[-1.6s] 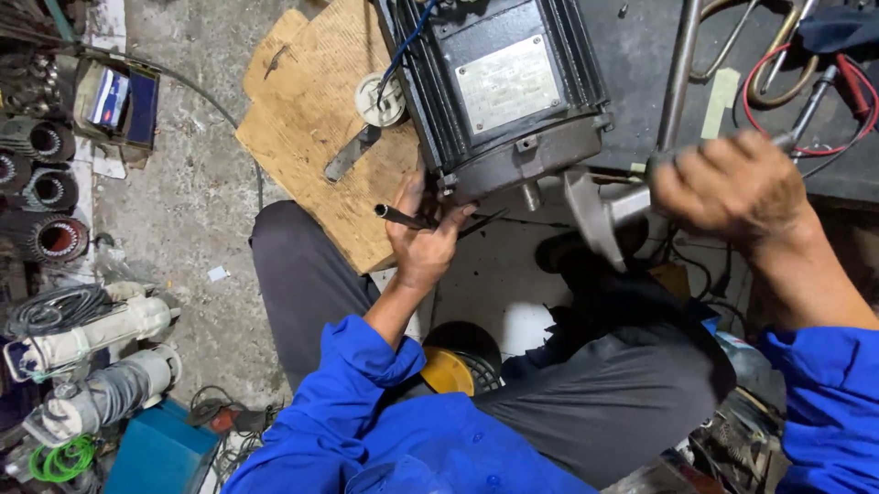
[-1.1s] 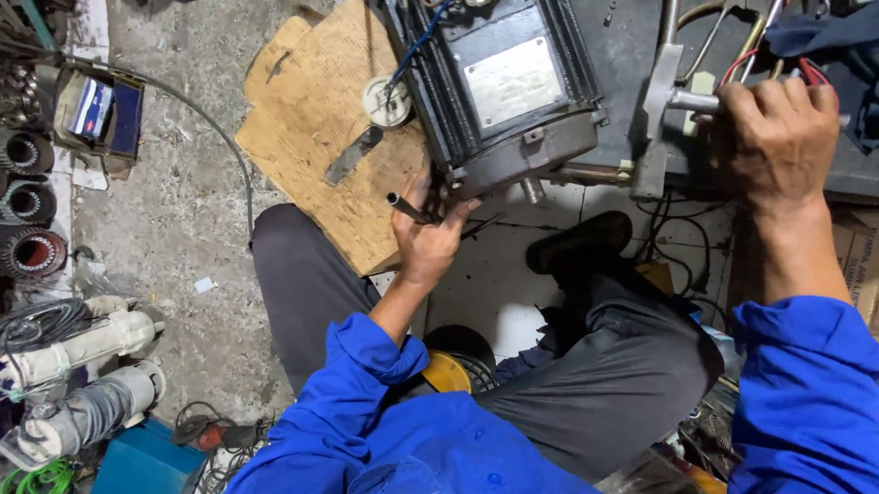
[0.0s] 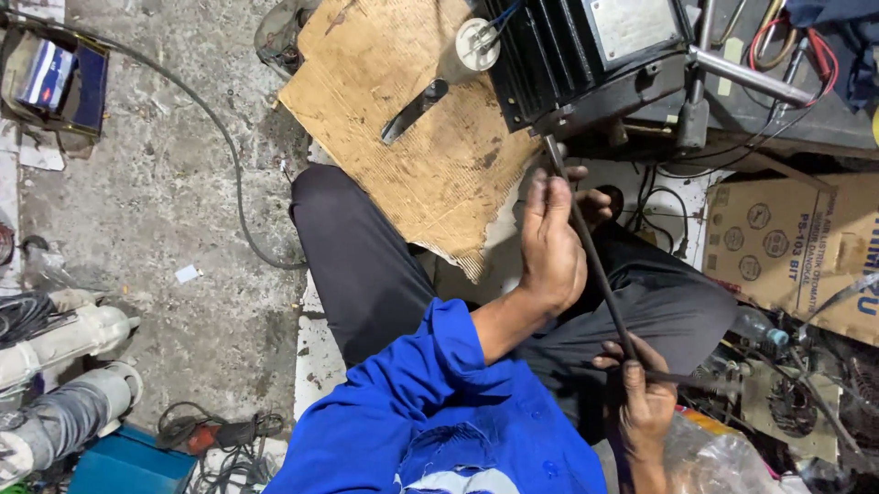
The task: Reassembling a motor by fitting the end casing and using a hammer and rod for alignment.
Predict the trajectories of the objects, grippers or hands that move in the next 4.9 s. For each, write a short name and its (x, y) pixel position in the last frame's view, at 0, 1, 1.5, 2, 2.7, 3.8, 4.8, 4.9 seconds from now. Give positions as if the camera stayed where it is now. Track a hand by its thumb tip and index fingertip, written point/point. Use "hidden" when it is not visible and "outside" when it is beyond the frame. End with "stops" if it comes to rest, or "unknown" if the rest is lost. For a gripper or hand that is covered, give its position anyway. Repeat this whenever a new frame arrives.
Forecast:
dark T-handle socket wrench: (600, 274) (602, 261) (601, 260) (600, 259) (601, 256) (609, 267) stops
left hand: (559, 185)/(569, 160) (567, 164)/(581, 135) (572, 163)/(581, 134) (565, 159)/(584, 132) (596, 213)/(622, 190) (621, 240)/(604, 231) (614, 231)/(599, 226) (615, 232)/(597, 226)
right hand: (630, 364)/(630, 337) (620, 362)/(631, 348) (613, 363)/(630, 338) (600, 382)/(624, 344) (655, 364)/(628, 337) (644, 404)/(690, 395) (631, 372)/(658, 362) (662, 366)/(654, 357)

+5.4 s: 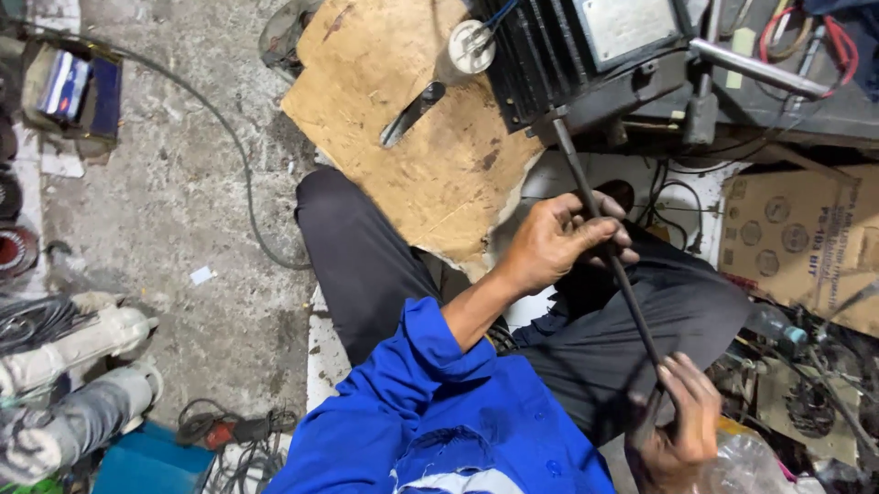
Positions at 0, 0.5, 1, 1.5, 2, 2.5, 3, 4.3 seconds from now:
dark T-handle socket wrench: (617, 269) (617, 267) (611, 265) (602, 268) (598, 269) (597, 273) (705, 258) (716, 213)
left hand: (604, 230)/(612, 217) (607, 222)/(608, 216) (600, 223)/(609, 213) (591, 210)/(599, 205) (586, 203)/(593, 201) (592, 206)/(595, 205) (716, 182)/(715, 182) (718, 162)/(723, 157)
right hand: (646, 392)/(668, 370) (638, 398)/(666, 356) (625, 389)/(667, 363) (623, 391)/(682, 365) (658, 387)/(656, 366) (608, 386)/(640, 374) (711, 369)/(728, 362) (705, 339)/(758, 316)

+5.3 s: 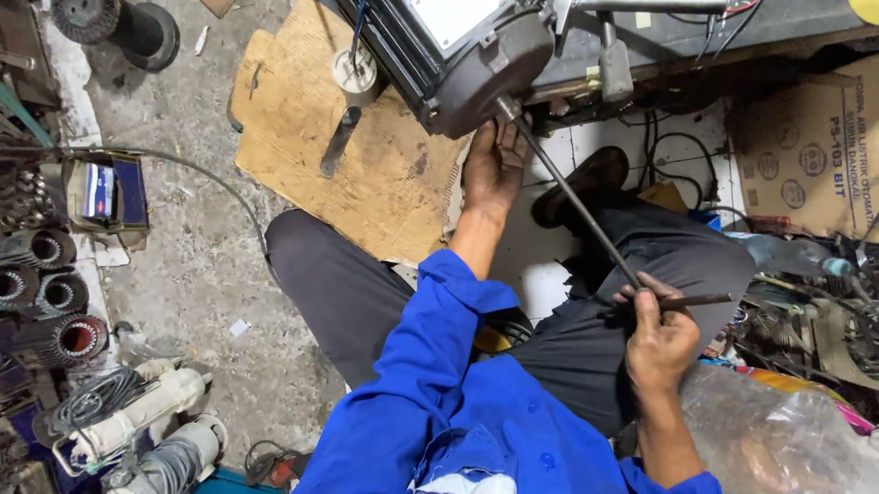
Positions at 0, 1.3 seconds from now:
dark T-handle socket wrench: (588, 220) (560, 217)
right hand: (644, 293)/(640, 279) (606, 283)/(606, 268)

